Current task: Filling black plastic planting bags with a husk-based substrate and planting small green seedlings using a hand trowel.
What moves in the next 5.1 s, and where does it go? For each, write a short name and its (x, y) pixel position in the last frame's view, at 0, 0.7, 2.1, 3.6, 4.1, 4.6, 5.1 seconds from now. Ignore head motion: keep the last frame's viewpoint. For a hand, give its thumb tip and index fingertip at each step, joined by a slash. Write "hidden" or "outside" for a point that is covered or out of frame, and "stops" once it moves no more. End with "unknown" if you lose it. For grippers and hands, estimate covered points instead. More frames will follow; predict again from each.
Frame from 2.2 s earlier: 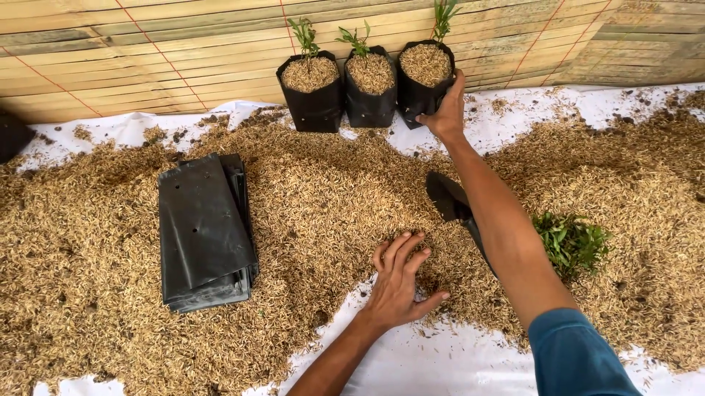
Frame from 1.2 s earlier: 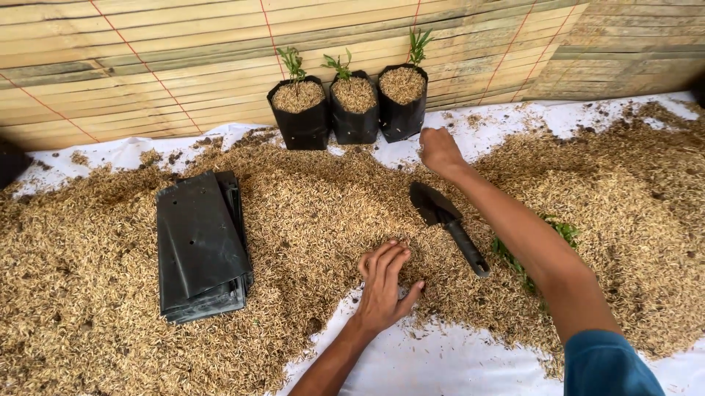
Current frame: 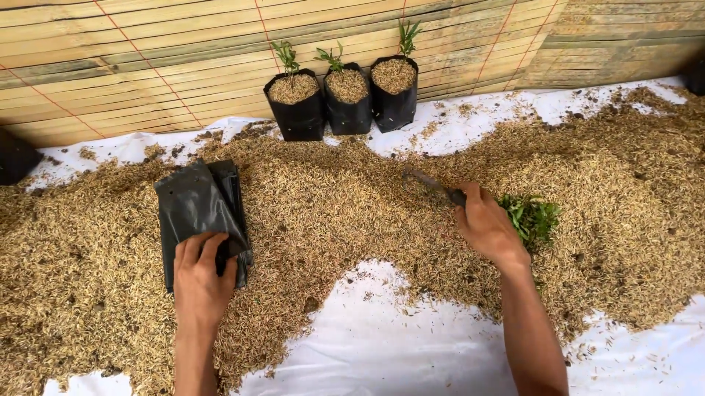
black hand trowel: (446, 192) (445, 161) (427, 173) (450, 165) (444, 165) (392, 219) (392, 220)
black plastic planting bag: (198, 211) (357, 266) (387, 252) (388, 252) (386, 255) (375, 302) (378, 287)
left hand: (230, 261)/(222, 235) (359, 258)/(332, 270) (391, 284)/(392, 269) (345, 284)/(357, 274) (352, 275)/(364, 258) (346, 272)/(354, 260) (338, 281)/(358, 267)
right hand: (461, 208)/(461, 198) (434, 224)/(443, 215) (421, 246)/(428, 225) (430, 224)/(444, 207) (432, 223)/(438, 214) (406, 247)/(418, 240) (408, 262)/(411, 247)

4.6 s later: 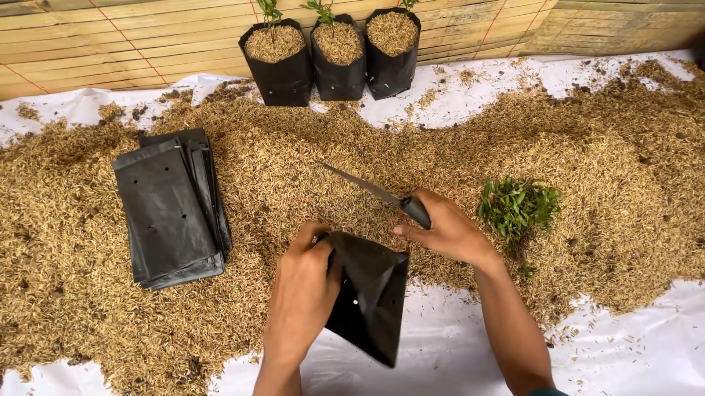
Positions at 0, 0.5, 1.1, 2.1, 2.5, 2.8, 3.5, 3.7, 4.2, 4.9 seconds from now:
black hand trowel: (380, 194) (379, 196) (373, 123) (420, 131) (465, 113) (399, 127) (315, 101) (268, 102) (306, 115) (378, 128)
black plastic planting bag: (365, 293) (366, 273) (347, 283) (352, 273) (354, 274) (355, 273) (351, 273) (352, 273) (352, 274) (347, 269)
right hand: (395, 226)/(409, 218) (398, 243)/(403, 228) (394, 129)/(397, 119) (446, 124)/(446, 105) (482, 113)/(504, 126) (411, 133)/(420, 146) (358, 119)/(335, 75) (313, 103)/(291, 84) (336, 106)/(327, 106) (435, 114)/(402, 106)

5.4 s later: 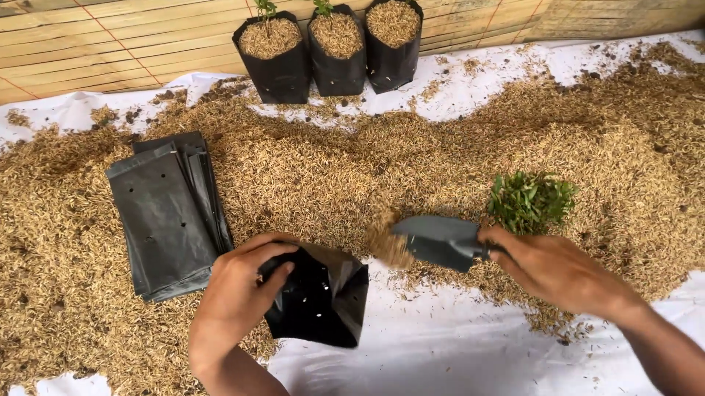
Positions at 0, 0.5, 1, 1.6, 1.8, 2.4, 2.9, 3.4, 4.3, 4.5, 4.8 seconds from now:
black hand trowel: (454, 243) (436, 336) (394, 258) (449, 209) (434, 270) (399, 244) (447, 200) (419, 165) (441, 139) (471, 100) (469, 104)
black plastic planting bag: (318, 295) (305, 291) (329, 288) (350, 266) (332, 268) (327, 273) (375, 244) (391, 246) (395, 233) (394, 231) (396, 241)
left hand: (288, 272)/(297, 249) (271, 273)/(278, 246) (298, 268)/(308, 243) (319, 255)/(334, 237) (302, 259)/(313, 231) (295, 261)/(305, 234) (353, 234)/(359, 218) (362, 244)/(379, 214) (392, 272)/(349, 207) (391, 271)/(354, 208) (390, 276)/(356, 208)
right hand: (500, 255)/(484, 241) (475, 346)/(459, 326) (413, 265)/(408, 250) (472, 235)/(448, 227) (476, 304)/(458, 293) (419, 261)/(418, 250) (471, 226)/(446, 227) (409, 226)/(416, 194) (454, 177)/(446, 163) (497, 119)/(498, 101) (481, 111)/(495, 103)

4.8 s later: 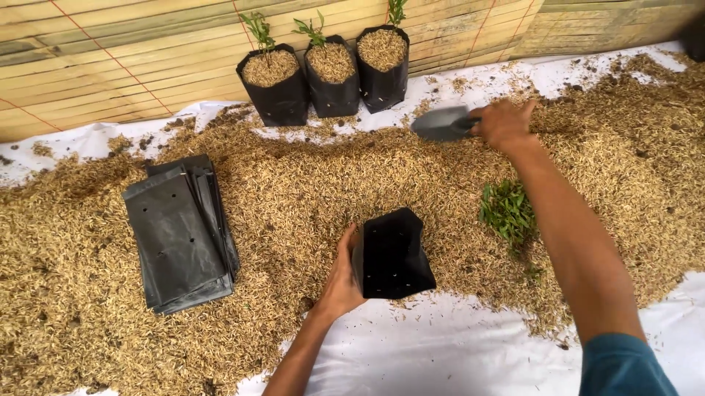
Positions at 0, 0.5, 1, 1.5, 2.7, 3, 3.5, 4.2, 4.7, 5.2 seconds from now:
black hand trowel: (458, 123) (417, 133) (453, 119) (424, 201) (436, 135) (394, 135) (456, 112) (394, 222) (503, 193) (447, 256)
black plastic planting bag: (392, 255) (390, 248) (390, 241) (392, 241) (394, 258) (393, 257) (385, 240) (382, 250) (388, 263) (373, 260)
left hand: (387, 290)/(353, 224) (384, 287)/(354, 225) (385, 282)/(351, 222) (388, 283)/(353, 221) (395, 290)/(367, 229) (394, 288)/(366, 228) (390, 282)/(356, 223) (390, 285)/(355, 226) (385, 321)/(360, 229) (357, 258)/(361, 220)
right hand: (471, 129)/(483, 121) (428, 137)/(426, 135) (475, 118)/(468, 116) (451, 192)/(455, 191) (457, 137)/(448, 131) (405, 136)/(401, 135) (473, 108)/(473, 110) (423, 204)/(424, 192) (452, 216)/(445, 205) (431, 261)/(420, 247)

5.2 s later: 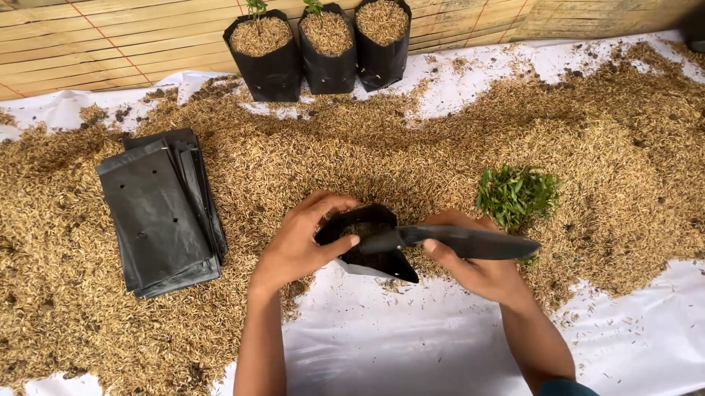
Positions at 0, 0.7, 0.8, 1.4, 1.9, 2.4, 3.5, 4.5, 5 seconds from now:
black hand trowel: (446, 240) (420, 263) (422, 261) (422, 249) (415, 261) (422, 277) (399, 270) (397, 265) (407, 268)
black plastic planting bag: (368, 244) (377, 255) (377, 254) (384, 257) (382, 263) (386, 263) (378, 249) (370, 249) (369, 253)
left hand: (351, 242)/(356, 203) (350, 245)/(352, 212) (335, 253)/(350, 210) (353, 245)/(362, 218) (354, 229)/(361, 217) (387, 223)/(392, 219) (369, 218)/(368, 214) (350, 232)/(351, 224) (343, 251)/(351, 240)
right hand: (430, 245)/(419, 231) (417, 260)/(412, 260) (417, 261)/(414, 257) (416, 245)/(412, 244) (407, 260)/(397, 256) (417, 275)/(407, 272) (394, 263)/(385, 257) (393, 263)/(382, 255) (409, 272)/(405, 266)

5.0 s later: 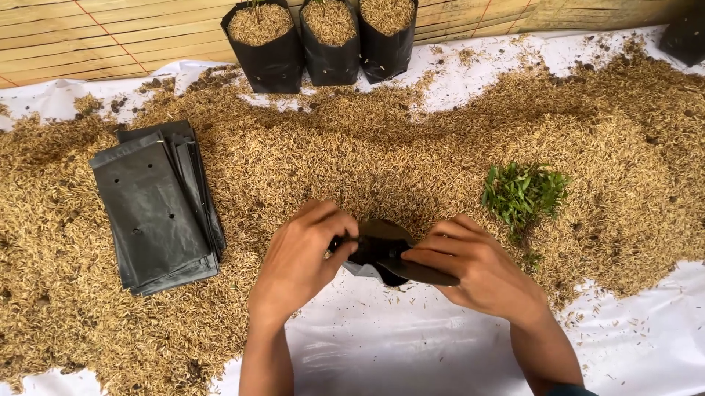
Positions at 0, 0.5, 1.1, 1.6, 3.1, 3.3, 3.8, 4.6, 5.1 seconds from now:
black hand trowel: (412, 268) (414, 258) (410, 272) (418, 281) (409, 250) (416, 260) (412, 278) (396, 262) (473, 172)
black plastic planting bag: (373, 252) (374, 257) (376, 259) (376, 258) (374, 253) (380, 258) (387, 258) (377, 253) (375, 255)
left hand: (346, 249)/(354, 239) (347, 300)/(368, 273) (355, 304)/(367, 292) (362, 297)/(367, 278) (350, 248)/(358, 226) (369, 241)/(379, 227) (374, 241)/(387, 226) (346, 251)/(354, 228) (345, 250)/(350, 225)
right hand: (414, 273)/(410, 267) (415, 266)/(405, 243) (414, 275)/(401, 255) (423, 286)/(412, 266) (408, 247)/(405, 238) (417, 254)/(410, 250) (419, 276)/(407, 270) (393, 256)/(383, 250) (484, 181)/(441, 187)

